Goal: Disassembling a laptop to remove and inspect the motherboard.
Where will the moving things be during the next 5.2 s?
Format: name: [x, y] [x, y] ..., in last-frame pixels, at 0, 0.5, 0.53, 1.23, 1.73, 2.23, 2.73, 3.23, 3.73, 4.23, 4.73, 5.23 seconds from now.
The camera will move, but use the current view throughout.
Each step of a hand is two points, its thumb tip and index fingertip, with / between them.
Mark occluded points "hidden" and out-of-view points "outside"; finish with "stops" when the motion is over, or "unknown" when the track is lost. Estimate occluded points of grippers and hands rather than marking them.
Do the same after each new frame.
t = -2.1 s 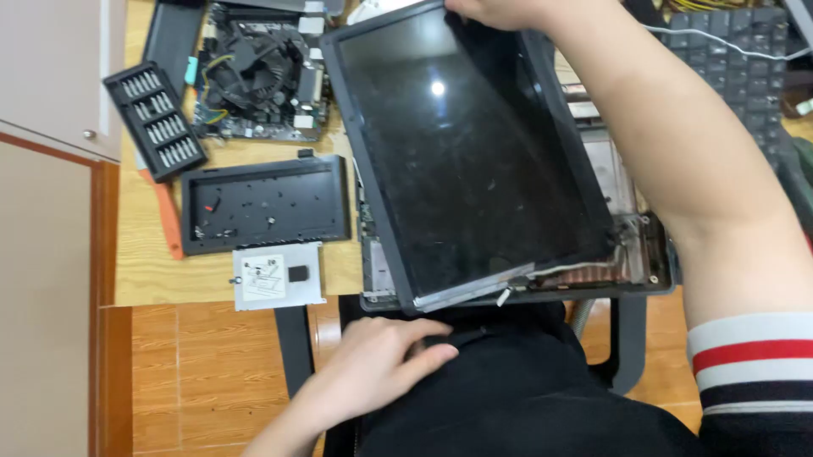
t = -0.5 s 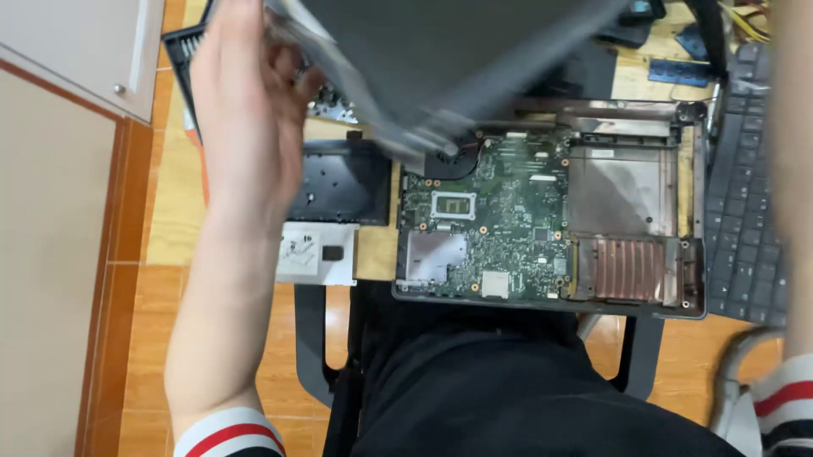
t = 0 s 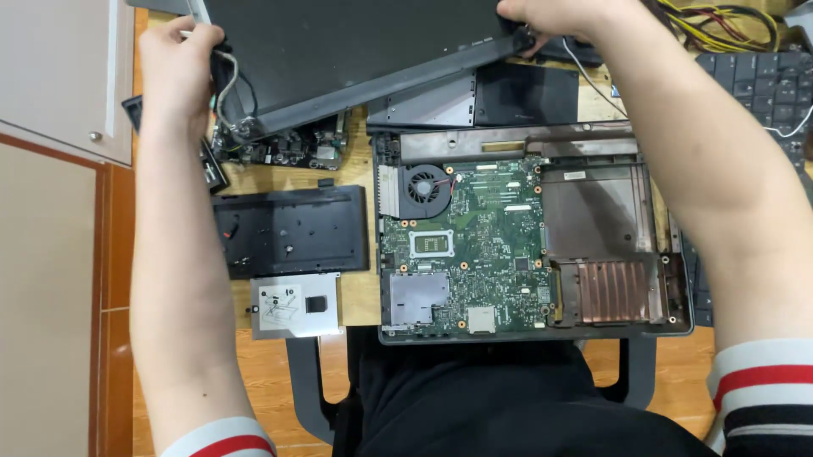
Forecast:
black laptop screen assembly: [356, 38] [370, 49] stops
black laptop keyboard: [756, 140] [756, 140] [756, 140] [756, 140] [756, 140] [756, 140] [754, 236] [765, 226] [769, 218] stops
silver precision screwdriver: [694, 139] [694, 139] [694, 139] [694, 139] [694, 139] [694, 139] [694, 139] [683, 145] [749, 154] [745, 156] [672, 201] [656, 204]
left hand: [217, 32]/[224, 28] [192, 94]/[182, 54] [213, 103]/[203, 62] [488, 322]/[501, 278] [498, 321]/[512, 284] [517, 371]/[536, 333] [509, 375]/[523, 343] [502, 370]/[513, 345] outside [391, 348]/[388, 347] [318, 344]/[315, 343] [282, 352]/[280, 350]

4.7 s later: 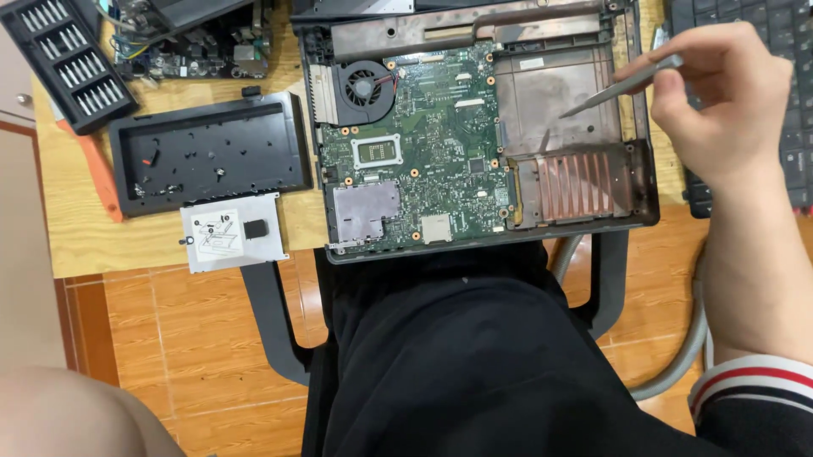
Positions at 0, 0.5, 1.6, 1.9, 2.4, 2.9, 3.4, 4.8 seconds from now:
silver precision screwdriver: [625, 85] [609, 92] [587, 205] [602, 216] [612, 170] [582, 107] [585, 92] [521, 56]
left hand: [280, 293]/[274, 291] [243, 305]/[238, 303] [333, 361]/[340, 360] [395, 273]/[392, 249] [402, 276]/[395, 246] [406, 273]/[395, 241] [408, 261]/[400, 232] [462, 259]/[468, 239]
right hand: [667, 65]/[675, 51] [638, 79]/[653, 56] [559, 214]/[553, 201] [576, 221]/[568, 211] [579, 179]/[570, 168] [555, 116]/[554, 113] [566, 95]/[555, 87] [552, 19]/[530, 34]

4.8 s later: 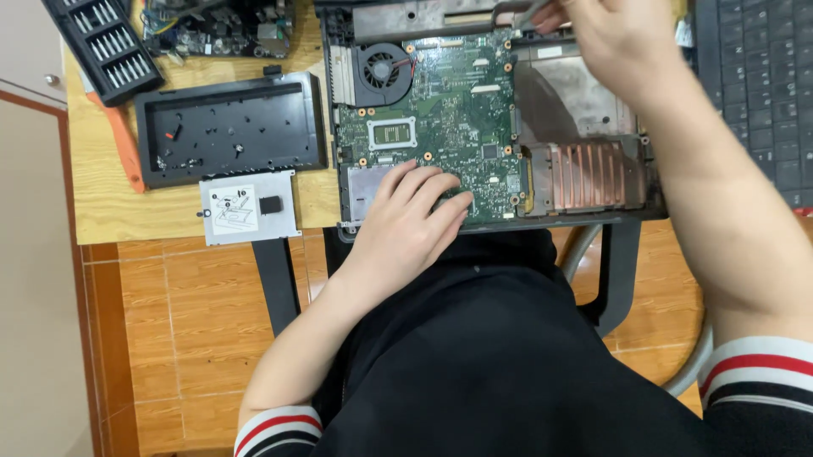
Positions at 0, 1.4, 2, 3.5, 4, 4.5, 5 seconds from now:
silver precision screwdriver: [531, 13] outside outside outside outside outside outside
left hand: [462, 217]/[469, 196] [458, 214]/[466, 194] outside outside outside outside [555, 5]/outside

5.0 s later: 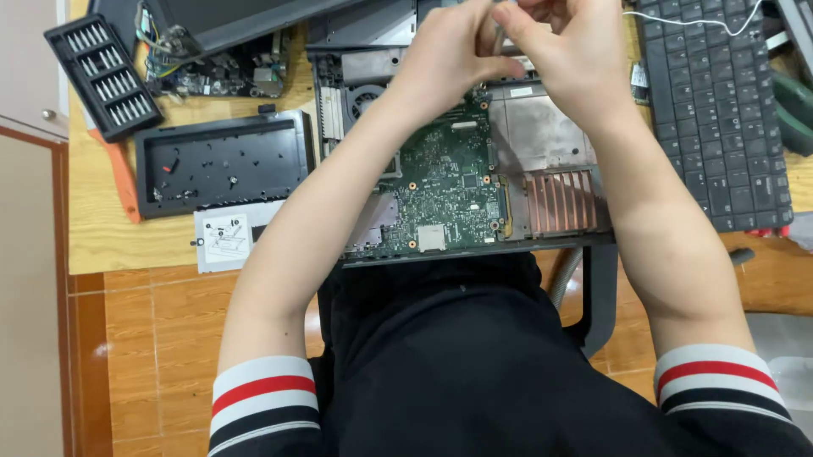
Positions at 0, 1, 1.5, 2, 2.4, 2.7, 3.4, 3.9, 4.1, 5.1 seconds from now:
silver precision screwdriver: [498, 36] [511, 44] [518, 48] [515, 48] [514, 49] [531, 83] [549, 212] [541, 208] [540, 206] [546, 222]
left hand: [519, 65]/[488, 38] [483, 83]/[486, 59] [489, 76]/[489, 73] [465, 83]/[454, 69] [278, 151]/[264, 136] [313, 188]/[308, 153] [488, 277]/[494, 228] [490, 276]/[492, 227] [491, 265]/[492, 222] [535, 235]/[549, 206]

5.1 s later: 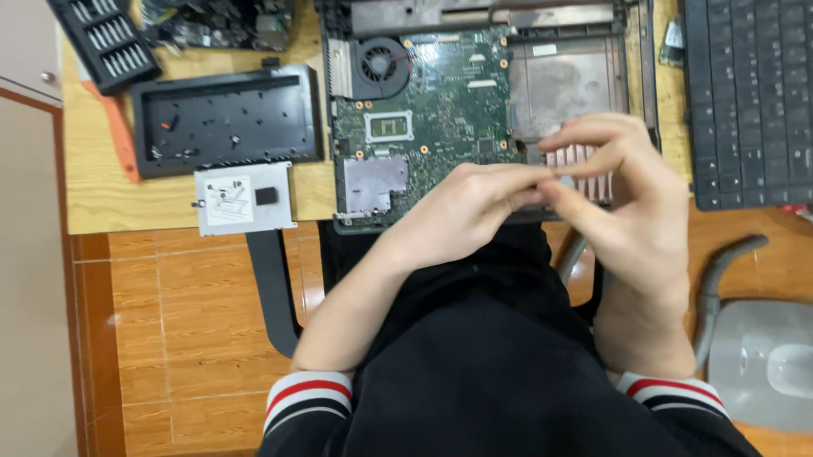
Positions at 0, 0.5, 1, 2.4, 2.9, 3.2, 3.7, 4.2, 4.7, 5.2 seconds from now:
silver precision screwdriver: [553, 185] [536, 191] [536, 184] [533, 191] [542, 185] [551, 183] [537, 186] [546, 183] [559, 173] [605, 163]
left hand: [541, 199]/[556, 170] [529, 205]/[527, 185] [532, 203]/[514, 186] [535, 196]/[516, 174] [539, 196]/[516, 179] [537, 204]/[531, 187] [533, 201]/[515, 184] [537, 202]/[523, 181] [507, 208]/[511, 181] [464, 182]/[459, 170]
right hand: [542, 187]/[566, 178] [525, 194]/[554, 184] [528, 191]/[553, 179] [525, 197]/[551, 186] [534, 193]/[558, 178] [538, 190]/[560, 174] [530, 196]/[551, 180] [534, 184]/[557, 168] [579, 155]/[600, 142] [650, 156]/[648, 137]

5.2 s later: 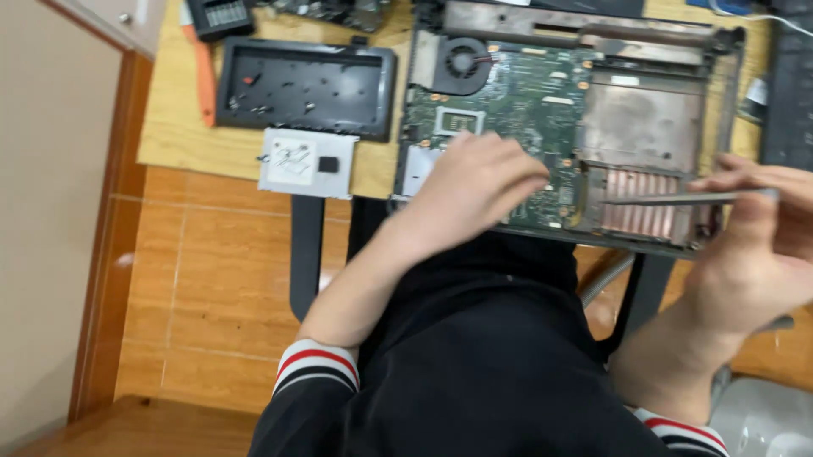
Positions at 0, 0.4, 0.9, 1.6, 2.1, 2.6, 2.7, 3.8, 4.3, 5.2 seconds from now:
silver precision screwdriver: [686, 198] [691, 182] [747, 108] [682, 115] [627, 118] hidden hidden [762, 106] [718, 116] hidden
green laptop motherboard with fan: [493, 131] [493, 131] [493, 131] [493, 131] [493, 131] [493, 131] [493, 131] [515, 120] [513, 114] [515, 106]
left hand: [537, 188]/[535, 176] [367, 97]/[352, 54] [465, 207]/[476, 148] [480, 192]/[478, 151] [485, 136]/[485, 80] [522, 90]/[527, 25] [523, 91]/[528, 28] [531, 41]/[514, 32] [531, 28]/[512, 17] outside
right hand: [738, 199]/[736, 182] [746, 187]/[750, 167] [799, 176]/[788, 169] [679, 154]/[678, 142] [641, 128]/[631, 104] [587, 108]/[612, 107] [578, 102]/[608, 114] [637, 59]/[645, 68] [580, 77]/[578, 91] [590, 72]/[583, 87]

